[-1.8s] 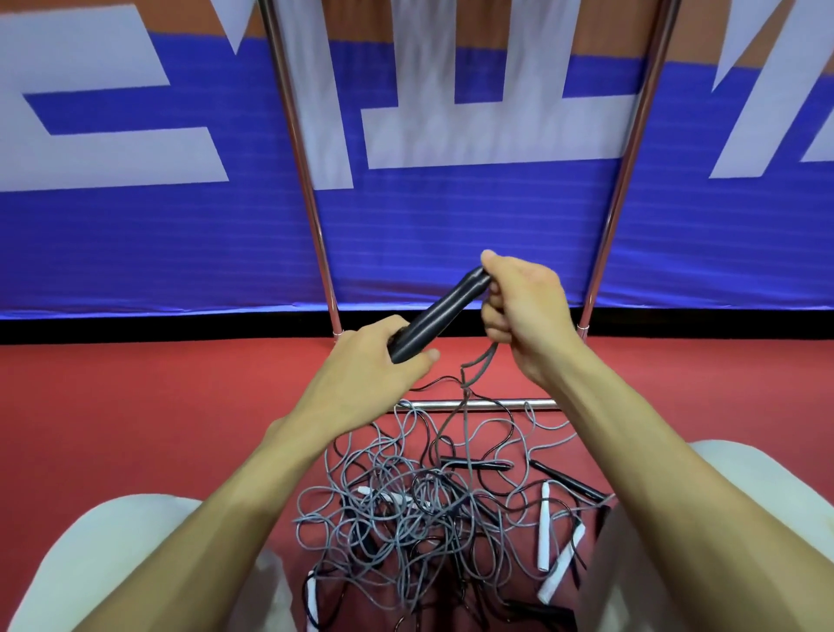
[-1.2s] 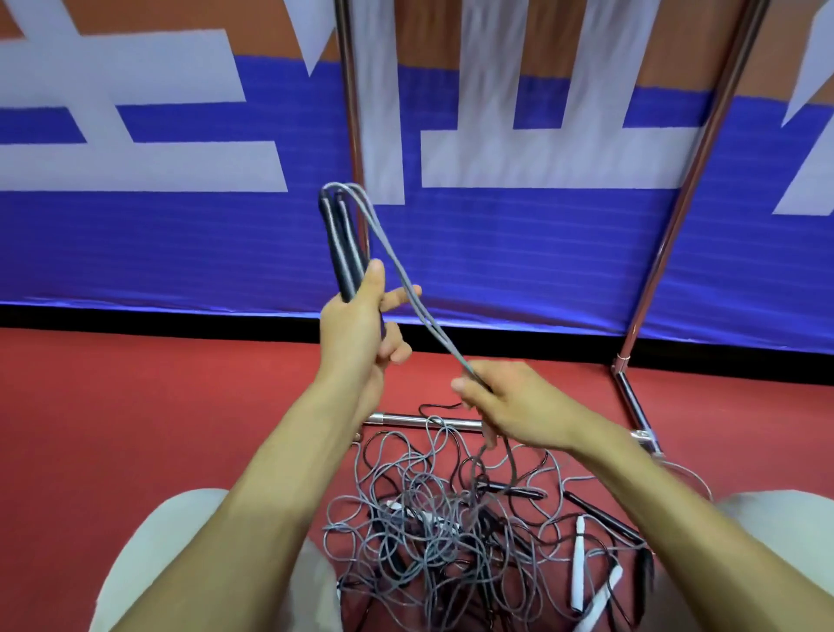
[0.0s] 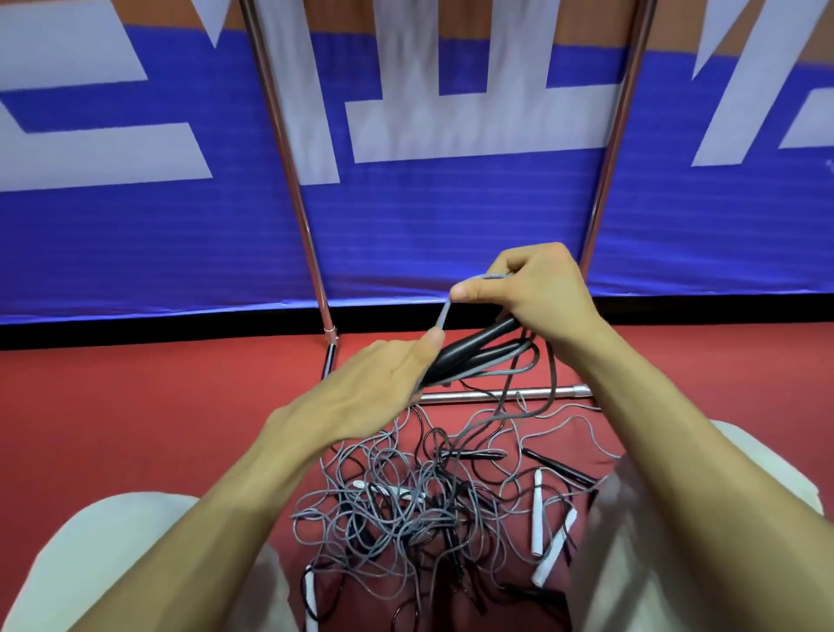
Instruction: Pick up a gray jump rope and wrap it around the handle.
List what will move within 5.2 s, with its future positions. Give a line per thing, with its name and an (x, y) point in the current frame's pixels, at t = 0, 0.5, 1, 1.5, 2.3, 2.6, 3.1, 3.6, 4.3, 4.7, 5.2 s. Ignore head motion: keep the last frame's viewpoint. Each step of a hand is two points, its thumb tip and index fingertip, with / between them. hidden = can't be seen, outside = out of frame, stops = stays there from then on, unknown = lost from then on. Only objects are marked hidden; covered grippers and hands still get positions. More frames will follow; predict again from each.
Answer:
gray jump rope with black handles: (456, 357) (385, 288) (358, 301) (425, 351) (370, 271) (349, 307) (415, 381) (414, 350) (375, 298) (363, 321) (405, 367)
left hand: (442, 330)/(431, 371) (343, 293)/(369, 302) (320, 291)/(327, 318) (456, 378)/(389, 383) (363, 294)/(377, 292) (374, 333)/(333, 323) (407, 414)/(390, 389) (409, 386)/(401, 371) (375, 333)/(391, 270) (370, 344)/(339, 320) (388, 391)/(395, 361)
right hand: (443, 290)/(493, 302) (423, 300)/(422, 323) (394, 357)/(400, 370) (437, 310)/(437, 322) (405, 358)/(423, 368) (421, 364)/(425, 375) (423, 328)/(439, 316) (446, 313)/(449, 316) (398, 367)/(401, 371) (422, 399)/(428, 401) (423, 328)/(431, 319)

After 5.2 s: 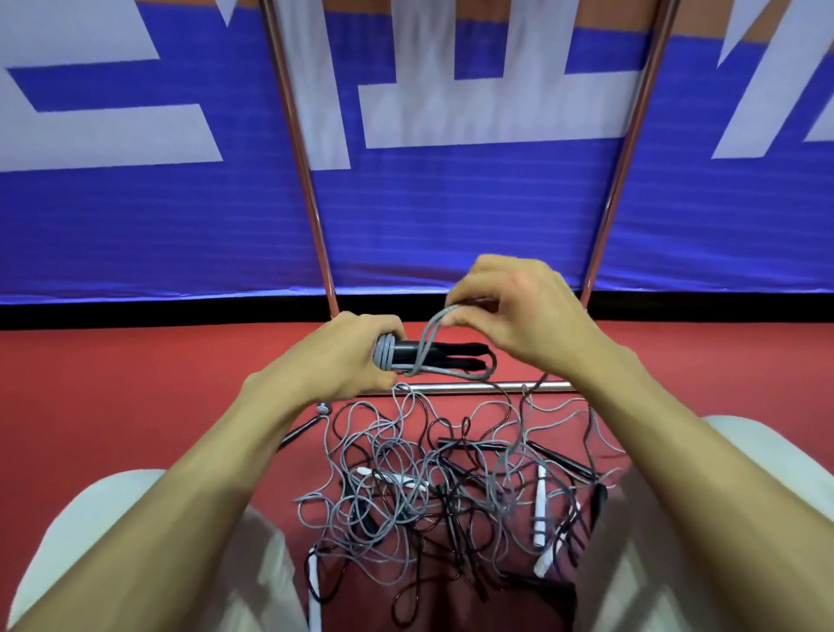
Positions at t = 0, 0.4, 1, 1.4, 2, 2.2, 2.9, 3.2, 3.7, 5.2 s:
gray jump rope with black handles: (414, 354) (437, 348) (360, 261) (360, 302) (443, 374) (421, 308) (363, 296) (393, 347) (435, 385) (413, 360)
left hand: (396, 378)/(405, 349) (459, 377)/(438, 365) (367, 275)/(352, 277) (357, 324)/(344, 294) (470, 409)/(418, 394) (426, 336)/(429, 334) (367, 315)/(343, 298) (384, 363)/(388, 333) (462, 410)/(418, 395) (436, 392)/(399, 361)
right hand: (435, 315)/(443, 307) (447, 312)/(462, 307) (439, 370)/(470, 383) (454, 331)/(434, 339) (451, 284)/(480, 304) (450, 304)/(471, 333) (446, 342)/(454, 354) (439, 335)/(437, 332) (444, 310)/(470, 315) (456, 307)/(451, 303)

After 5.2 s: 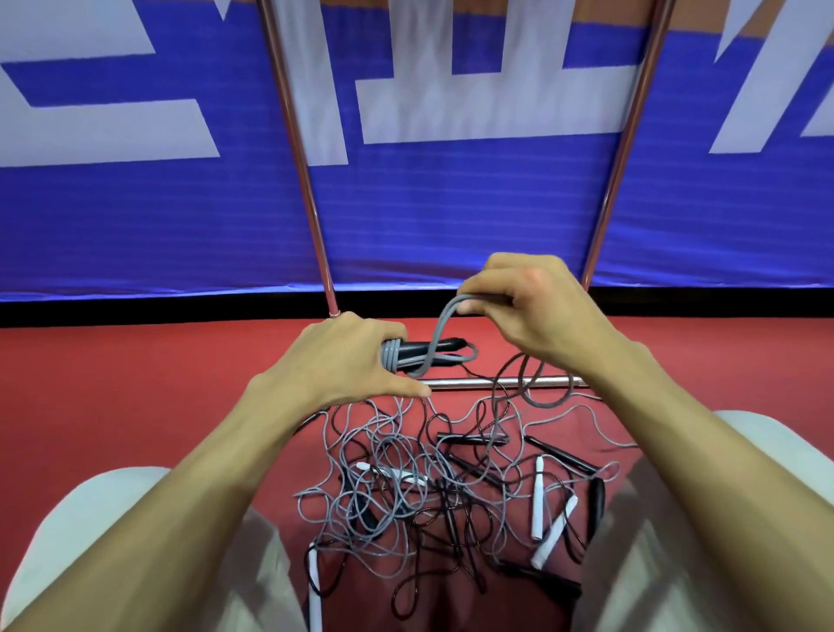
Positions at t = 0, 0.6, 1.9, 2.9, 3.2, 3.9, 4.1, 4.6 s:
gray jump rope with black handles: (412, 354) (408, 306) (425, 371) (358, 285) (381, 317) (421, 354) (403, 319) (352, 292)
left hand: (434, 386)/(398, 356) (409, 306)/(416, 250) (448, 388)/(410, 361) (378, 292)/(362, 276) (393, 329)/(376, 301) (444, 370)/(430, 367) (418, 320)/(425, 296) (362, 255)/(364, 260)
right hand: (454, 301)/(449, 297) (436, 322)/(448, 341) (459, 294)/(465, 287) (438, 379)/(420, 360) (427, 375)/(439, 378) (447, 303)/(443, 305) (444, 305)/(444, 315) (419, 341)/(427, 331)

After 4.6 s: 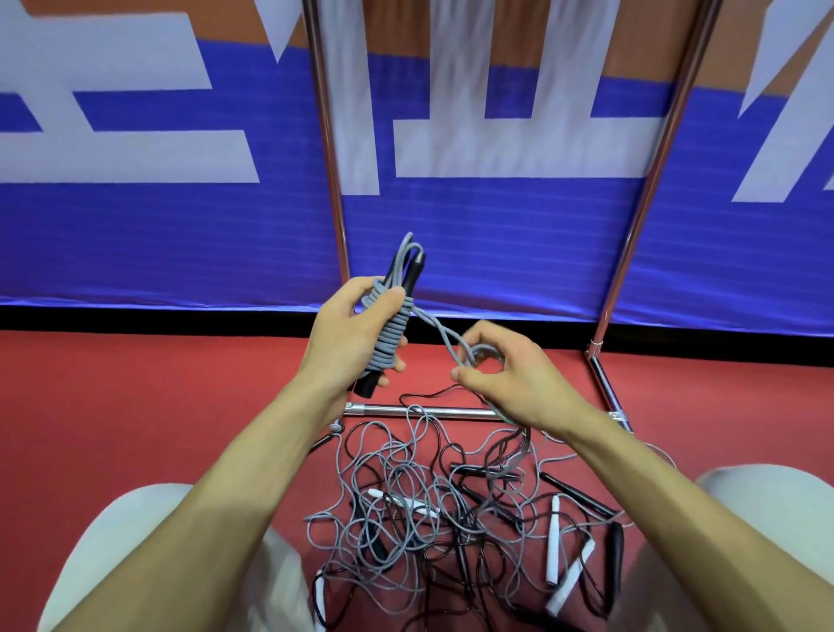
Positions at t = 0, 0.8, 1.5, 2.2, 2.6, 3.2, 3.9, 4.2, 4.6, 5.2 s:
gray jump rope with black handles: (390, 322) (406, 352) (468, 403) (426, 353) (435, 365) (435, 369) (437, 377) (427, 376) (442, 376) (449, 380)
left hand: (403, 287)/(404, 292) (420, 359)/(401, 328) (506, 427)/(474, 417) (444, 320)/(446, 331) (448, 314)/(460, 343) (446, 304)/(469, 354) (467, 333)/(465, 344) (460, 334)/(457, 346) (463, 351)/(462, 364) (463, 320)/(483, 370)
right hand: (450, 372)/(459, 363) (446, 376)/(456, 385) (490, 321)/(481, 337) (470, 328)/(481, 331) (493, 306)/(475, 290) (479, 311)/(480, 300) (478, 327)/(481, 332) (491, 334)/(473, 299) (485, 328)/(488, 334) (504, 270)/(506, 283)

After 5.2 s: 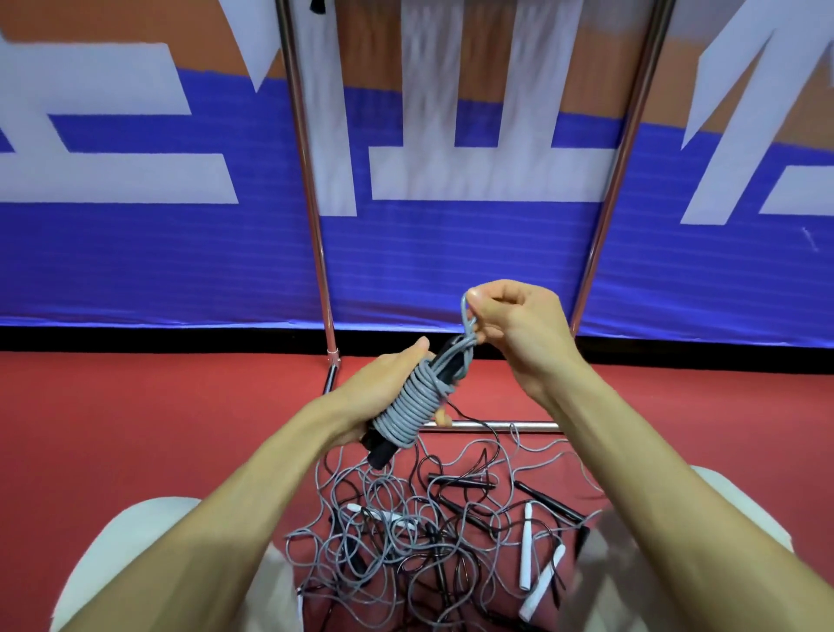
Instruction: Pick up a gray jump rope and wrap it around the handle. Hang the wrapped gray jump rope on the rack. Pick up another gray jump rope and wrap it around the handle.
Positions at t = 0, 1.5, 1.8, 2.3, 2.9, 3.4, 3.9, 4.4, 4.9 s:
gray jump rope with black handles: (417, 397) outside outside outside outside hidden hidden hidden hidden
gray jump rope with black handles: (550, 502) (550, 502) (550, 502) (550, 502) (550, 502) (550, 502) (546, 498) (541, 448) (469, 340)
left hand: (431, 341)/(450, 386) outside outside outside (454, 277)/(470, 273) (490, 439)/(507, 439) (501, 471)/(515, 474) (498, 451)/(509, 449) (456, 381)/(451, 350)
right hand: (466, 295)/(468, 308) outside outside outside (501, 242)/(490, 235) (553, 418)/(546, 423) (536, 500)/(545, 495) (535, 446)/(543, 449) (465, 340)/(469, 334)

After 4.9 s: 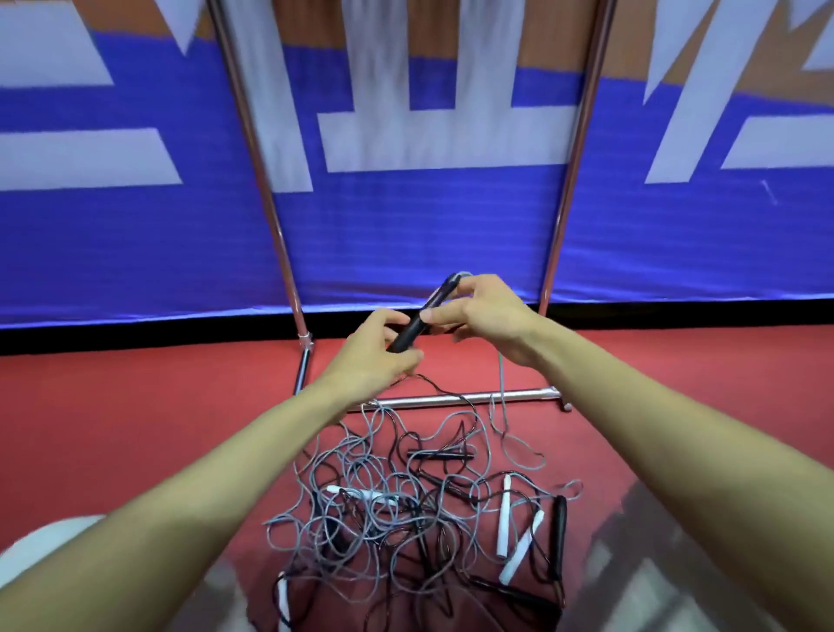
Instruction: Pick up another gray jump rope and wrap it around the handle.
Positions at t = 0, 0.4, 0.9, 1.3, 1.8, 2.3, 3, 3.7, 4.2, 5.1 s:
gray jump rope with black handles: (425, 314) (351, 282) (272, 272) (370, 325) (401, 359) (225, 324) (342, 341) (292, 312) (199, 319) (393, 349)
left hand: (417, 357)/(411, 326) (361, 304)/(352, 307) (289, 282)/(294, 298) (387, 350)/(402, 339) (439, 376)/(447, 374) (276, 296)/(278, 291) (384, 354)/(399, 341) (338, 294)/(349, 298) (231, 272)/(243, 264) (421, 369)/(429, 376)
right hand: (421, 314)/(426, 308) (403, 257)/(399, 277) (392, 350)/(401, 371) (440, 264)/(415, 254) (450, 276)/(433, 273) (355, 349)/(358, 394) (438, 273)/(427, 267) (416, 320)/(400, 325) (413, 358)/(405, 360) (452, 263)/(448, 270)

